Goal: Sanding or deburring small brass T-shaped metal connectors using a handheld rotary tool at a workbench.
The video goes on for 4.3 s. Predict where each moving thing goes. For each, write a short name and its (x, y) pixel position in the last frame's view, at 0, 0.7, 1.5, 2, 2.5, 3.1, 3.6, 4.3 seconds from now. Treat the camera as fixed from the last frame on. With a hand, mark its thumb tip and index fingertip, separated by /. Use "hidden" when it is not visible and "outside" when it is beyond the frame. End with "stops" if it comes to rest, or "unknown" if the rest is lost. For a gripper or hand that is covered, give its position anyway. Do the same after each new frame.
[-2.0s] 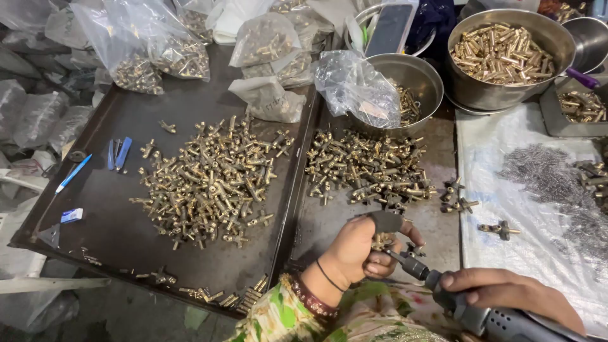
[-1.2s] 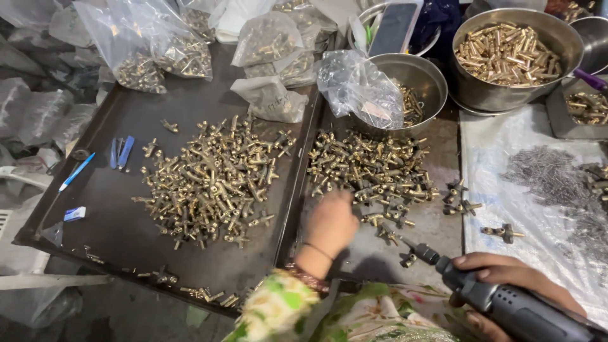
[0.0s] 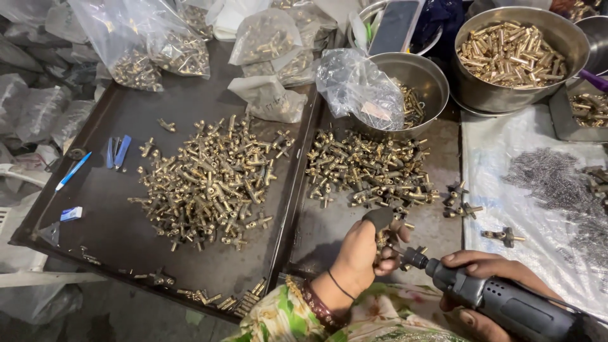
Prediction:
grey handheld rotary tool: (499, 299) (505, 269) (536, 271) (519, 277) (509, 285) (501, 320) (519, 304) (524, 290)
brass T-shaped connector: (387, 236) (387, 236) (387, 236) (374, 236) (385, 238) (386, 246) (388, 244) (391, 252)
left hand: (383, 210)/(402, 238) (377, 208)/(400, 230) (259, 186)/(252, 150) (377, 237)/(389, 229) (387, 213)/(405, 237) (396, 222)/(411, 241) (393, 221)/(406, 238) (395, 227)/(415, 236)
right hand: (463, 305)/(468, 269) (492, 284)/(487, 244) (504, 281)/(529, 242) (479, 287)/(494, 252) (473, 296)/(480, 259) (467, 327)/(474, 298) (482, 313)/(490, 276) (495, 306)/(498, 262)

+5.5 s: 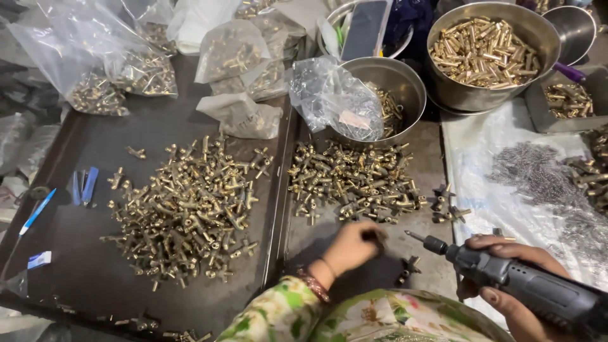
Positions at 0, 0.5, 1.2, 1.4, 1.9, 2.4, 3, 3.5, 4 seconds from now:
grey handheld rotary tool: (518, 277) (492, 287) (500, 300) (501, 302) (505, 305) (520, 287) (506, 287) (489, 298) (497, 311)
brass T-shaped connector: hidden (378, 246) (382, 244) (383, 246) (385, 257) hidden hidden hidden hidden
brass T-shaped connector: hidden hidden hidden hidden hidden hidden (357, 230) (372, 256) (376, 257)
left hand: (373, 247)/(381, 235) (382, 217)/(394, 241) (376, 215)/(397, 235) (376, 216)/(396, 237) (384, 231)/(400, 242) (321, 194)/(319, 178) (345, 232)/(349, 220) (375, 231)/(390, 251) (371, 225)/(393, 257)
right hand: (484, 287)/(492, 252) (462, 297)/(466, 262) (470, 310)/(473, 273) (471, 314)/(473, 274) (472, 315)/(472, 275) (485, 297)/(496, 261) (473, 299)/(478, 261) (460, 308)/(462, 271) (470, 324)/(469, 286)

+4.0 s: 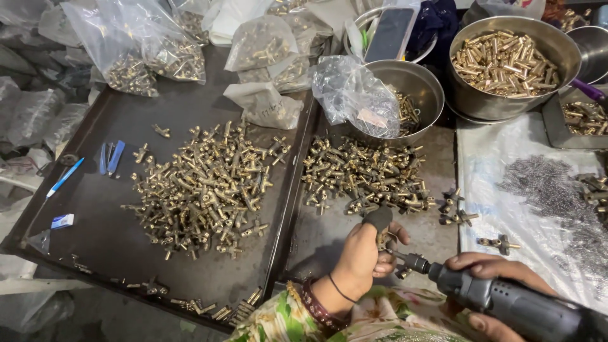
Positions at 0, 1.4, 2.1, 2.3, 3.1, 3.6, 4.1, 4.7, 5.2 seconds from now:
grey handheld rotary tool: (498, 297) (480, 308) (494, 289) (495, 290) (483, 324) (480, 329) (499, 311) (493, 302) (489, 305)
brass T-shaped connector: hidden hidden (372, 241) (378, 246) (384, 248) (385, 255) hidden hidden hidden
brass T-shaped connector: hidden hidden hidden hidden hidden hidden (357, 237) (364, 229) (382, 246)
left hand: (382, 210)/(401, 242) (359, 231)/(358, 211) (373, 219)/(377, 235) (381, 222)/(393, 244) (384, 228)/(398, 244) (389, 234)/(403, 248) (277, 191)/(276, 180) (364, 228)/(373, 219) (384, 223)/(397, 248)
right hand: (470, 309)/(472, 272) (449, 314)/(455, 283) (462, 301)/(468, 263) (464, 301)/(470, 263) (453, 335)/(458, 304) (479, 331)/(462, 312) (476, 319)/(477, 285) (465, 306)/(466, 274) (461, 314)/(463, 279)

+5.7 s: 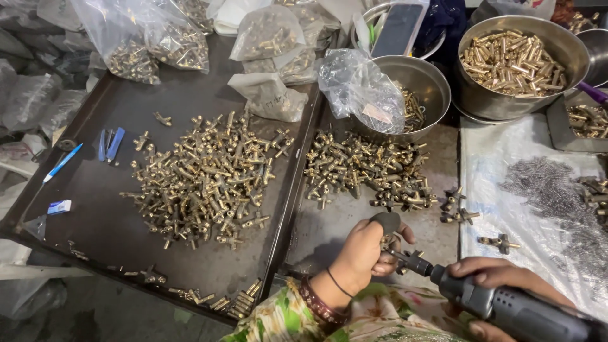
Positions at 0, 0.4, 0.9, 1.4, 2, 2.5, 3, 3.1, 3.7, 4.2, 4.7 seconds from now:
grey handheld rotary tool: (500, 304) (480, 328) (500, 303) (481, 300) (482, 291) (495, 285) (478, 316) (475, 320) (495, 299) (483, 292) (484, 288)
brass T-shaped connector: hidden hidden hidden (344, 213) (330, 217) (382, 241) (384, 246) (383, 247) hidden hidden hidden
brass T-shaped connector: hidden hidden hidden hidden (343, 220) (343, 220) (343, 220) (343, 220) (343, 220) (360, 231) (377, 244)
left hand: (393, 218)/(407, 242) (395, 228)/(407, 243) (270, 175)/(262, 156) (346, 219)/(342, 208) (328, 203)/(333, 193) (387, 219)/(395, 241) (384, 226)/(400, 240) (389, 228)/(402, 243) (274, 181)/(271, 163) (332, 213)/(339, 189) (381, 217)/(399, 240)
right hand: (469, 315)/(473, 281) (487, 329)/(466, 314) (474, 311)/(473, 281) (456, 311)/(460, 280) (462, 303)/(459, 269) (465, 301)/(471, 264) (484, 316)/(464, 301) (485, 316)/(460, 307) (475, 309)/(473, 276) (462, 301)/(459, 270) (458, 297)/(461, 261)

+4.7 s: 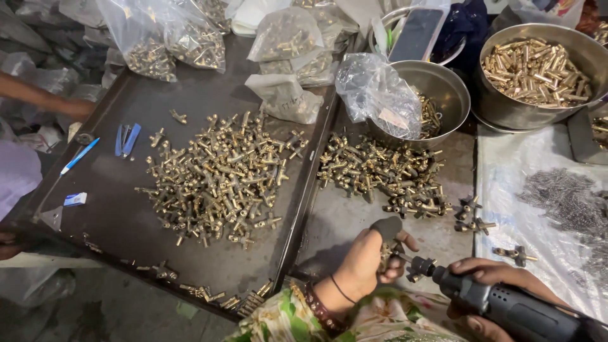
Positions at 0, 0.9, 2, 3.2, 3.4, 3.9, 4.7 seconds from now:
grey handheld rotary tool: (499, 301) (522, 298) (507, 289) (501, 293) (494, 289) (513, 275) (513, 278)
brass T-shaped connector: hidden hidden hidden hidden hidden (347, 185) (395, 230)
heap of brass connectors: (383, 174) (383, 174) (393, 188) (421, 204) stops
left hand: (393, 224)/(411, 248) (389, 228)/(404, 240) (357, 172)/(352, 160) (369, 200)/(374, 186) (355, 166)/(350, 154) (343, 171)/(352, 168) (393, 197)/(409, 217)
right hand: (470, 309)/(475, 272) (487, 314)/(494, 273) (475, 296)/(486, 262) (461, 289)/(467, 263) (452, 288)/(457, 261) (470, 287)/(466, 253) (486, 287)/(496, 250)

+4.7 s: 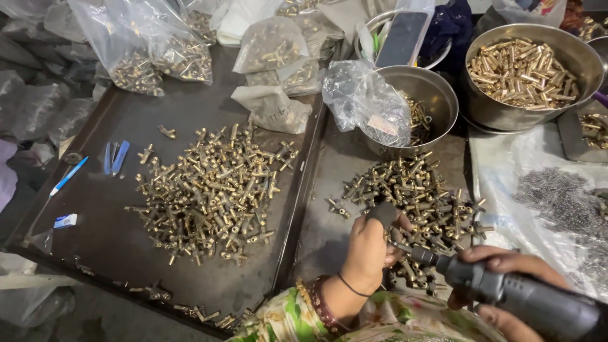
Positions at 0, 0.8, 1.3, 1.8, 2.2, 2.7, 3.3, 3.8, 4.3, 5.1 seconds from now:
grey handheld rotary tool: (511, 290) (500, 302) (494, 296) (503, 295) (512, 304) (513, 311) (491, 295) (499, 282) (515, 301) (507, 330)
brass T-shaped connector: (337, 208) (337, 208) (345, 215) (391, 238) (391, 248) (392, 256) hidden hidden hidden hidden
brass T-shaped connector: hidden hidden hidden hidden hidden hidden hidden (381, 235) (388, 250) (393, 264)
left hand: (386, 208)/(403, 228) (286, 174)/(283, 167) (340, 199)/(345, 194) (391, 213)/(405, 238) (387, 219)/(403, 239) (393, 225)/(410, 243) (352, 188)/(349, 175) (386, 212)/(384, 230) (392, 220)/(409, 252) (404, 241)/(421, 263)
right hand: (483, 300)/(492, 260) (477, 306)/(483, 275) (468, 307)/(471, 275) (475, 303)/(480, 265) (480, 318)/(484, 279) (476, 322)/(478, 283) (463, 304)/(468, 270) (471, 292)/(478, 258) (483, 316)/(489, 279) outside/(481, 312)

